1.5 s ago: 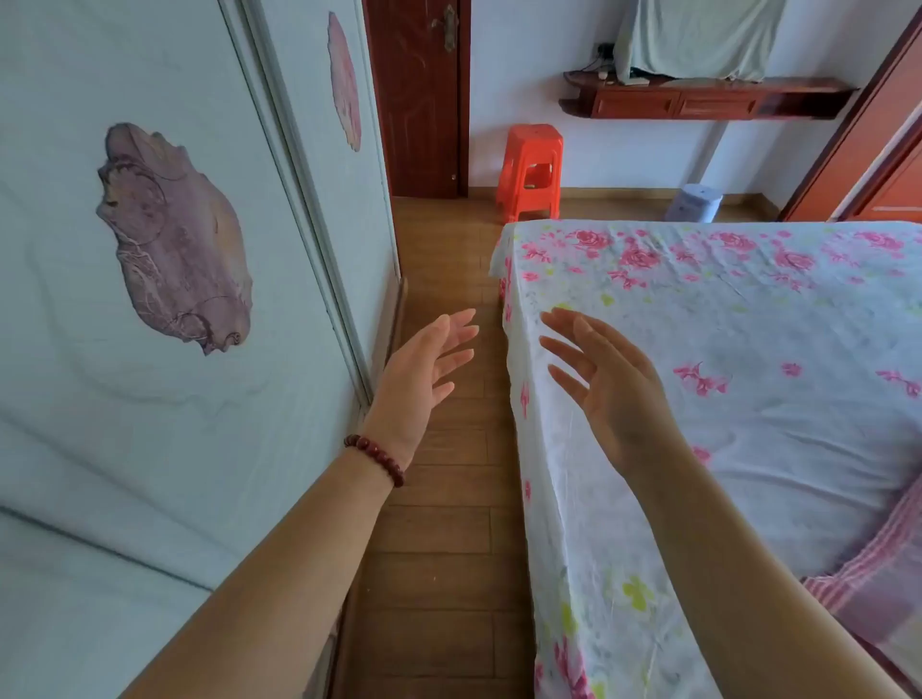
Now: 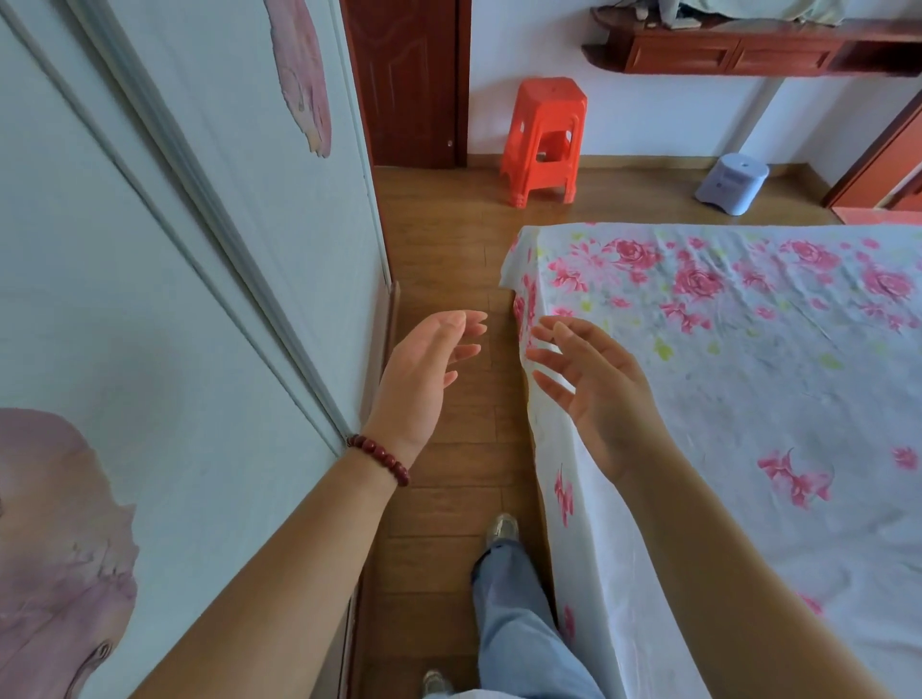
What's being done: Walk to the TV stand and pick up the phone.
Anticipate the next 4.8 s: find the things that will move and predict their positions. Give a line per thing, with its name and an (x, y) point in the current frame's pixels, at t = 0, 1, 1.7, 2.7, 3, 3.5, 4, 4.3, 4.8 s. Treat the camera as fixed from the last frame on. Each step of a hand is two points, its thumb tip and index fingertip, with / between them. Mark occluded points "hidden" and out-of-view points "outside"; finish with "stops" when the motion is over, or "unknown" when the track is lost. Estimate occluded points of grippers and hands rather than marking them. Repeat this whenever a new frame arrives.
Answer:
left hand: (455, 312)/(488, 317) (470, 67)/(489, 74) outside/(460, 3) outside outside outside outside outside outside
right hand: (553, 323)/(537, 323) (523, 80)/(515, 77) (483, 13)/(479, 4) outside outside outside outside outside outside

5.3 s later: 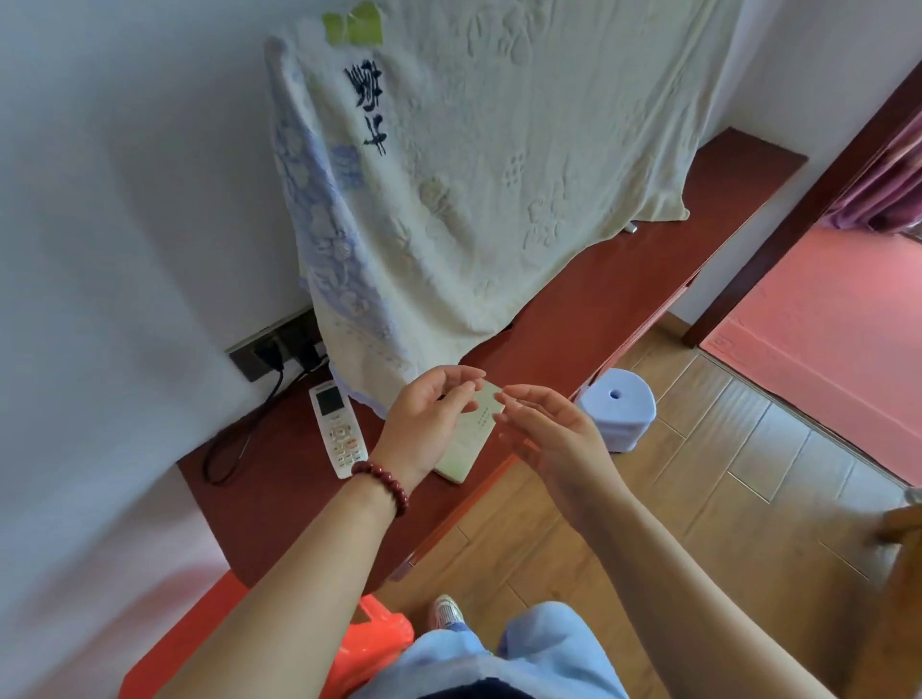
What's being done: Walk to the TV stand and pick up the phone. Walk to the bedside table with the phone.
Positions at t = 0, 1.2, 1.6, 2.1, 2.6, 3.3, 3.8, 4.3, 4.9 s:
pale green smartphone: (467, 431) (475, 430) (479, 435) (501, 417) (534, 390) (499, 480) outside hidden hidden
left hand: (474, 384)/(488, 377) (467, 436)/(467, 416) (467, 430)/(461, 411) (487, 418)/(475, 386) (527, 391)/(505, 374) (510, 502)/(482, 492) outside unknown
right hand: (505, 402)/(501, 392) (493, 426)/(495, 419) (499, 437)/(500, 431) (527, 426)/(522, 413) (562, 385)/(553, 375) (520, 460)/(519, 451) outside unknown

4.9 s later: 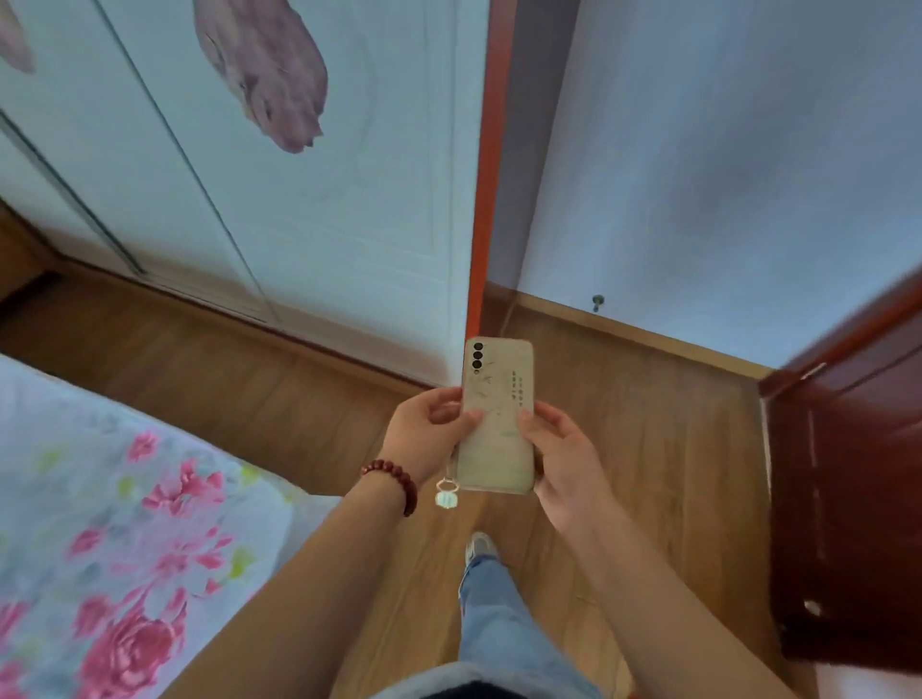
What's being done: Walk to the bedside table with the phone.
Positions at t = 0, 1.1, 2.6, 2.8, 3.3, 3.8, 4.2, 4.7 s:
pale green smartphone: (497, 415) (260, 194) outside outside outside outside outside outside
left hand: (481, 412)/(470, 392) (246, 189)/(264, 210) outside outside outside outside outside outside
right hand: (518, 414)/(520, 404) (271, 185)/(272, 185) outside outside outside outside outside outside

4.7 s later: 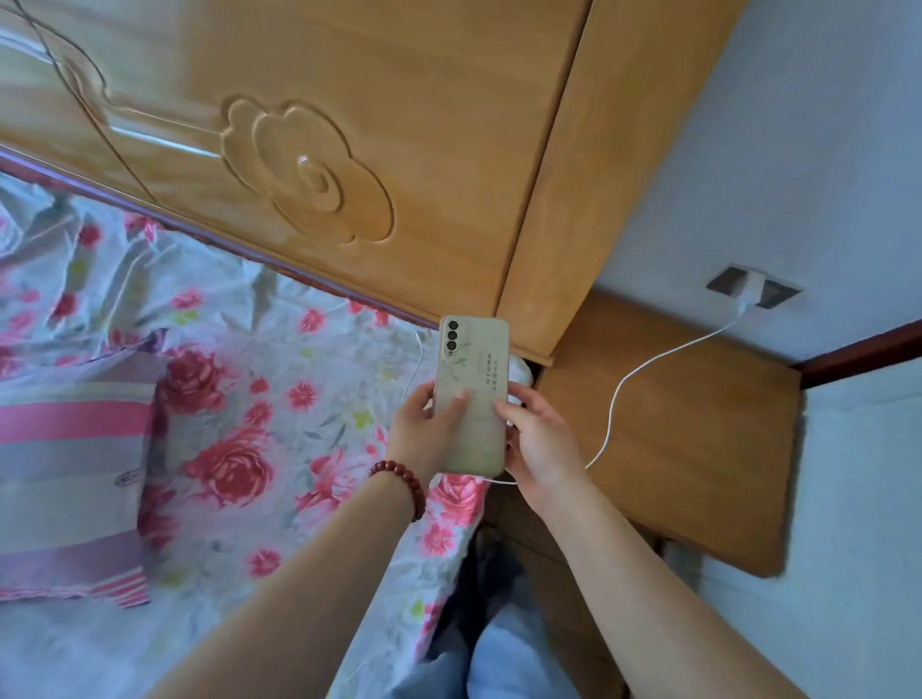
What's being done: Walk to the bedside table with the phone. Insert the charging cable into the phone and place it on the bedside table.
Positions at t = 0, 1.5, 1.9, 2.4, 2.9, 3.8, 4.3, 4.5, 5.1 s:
pale green smartphone: (471, 395) (382, 372) (394, 344) (437, 319) (471, 328) (483, 336) (582, 384) (612, 401) (617, 423)
white charging cable: (591, 463) (612, 478) (593, 480) (595, 486) (602, 497) (599, 507) (649, 489) stops
left hand: (463, 389)/(462, 390) (379, 365)/(373, 367) (386, 335)/(383, 339) (426, 316)/(423, 322) (463, 325)/(460, 327) (477, 337)/(474, 336) (573, 385)/(573, 380) (606, 401)/(603, 395) (602, 430)/(607, 431)
right hand: (495, 403)/(490, 383) (438, 346)/(426, 351) (478, 339)/(444, 364) (474, 385)/(459, 415) (502, 382)/(487, 386) (496, 397)/(485, 403) (601, 409)/(597, 401) (630, 424)/(630, 415) (629, 437)/(629, 432)

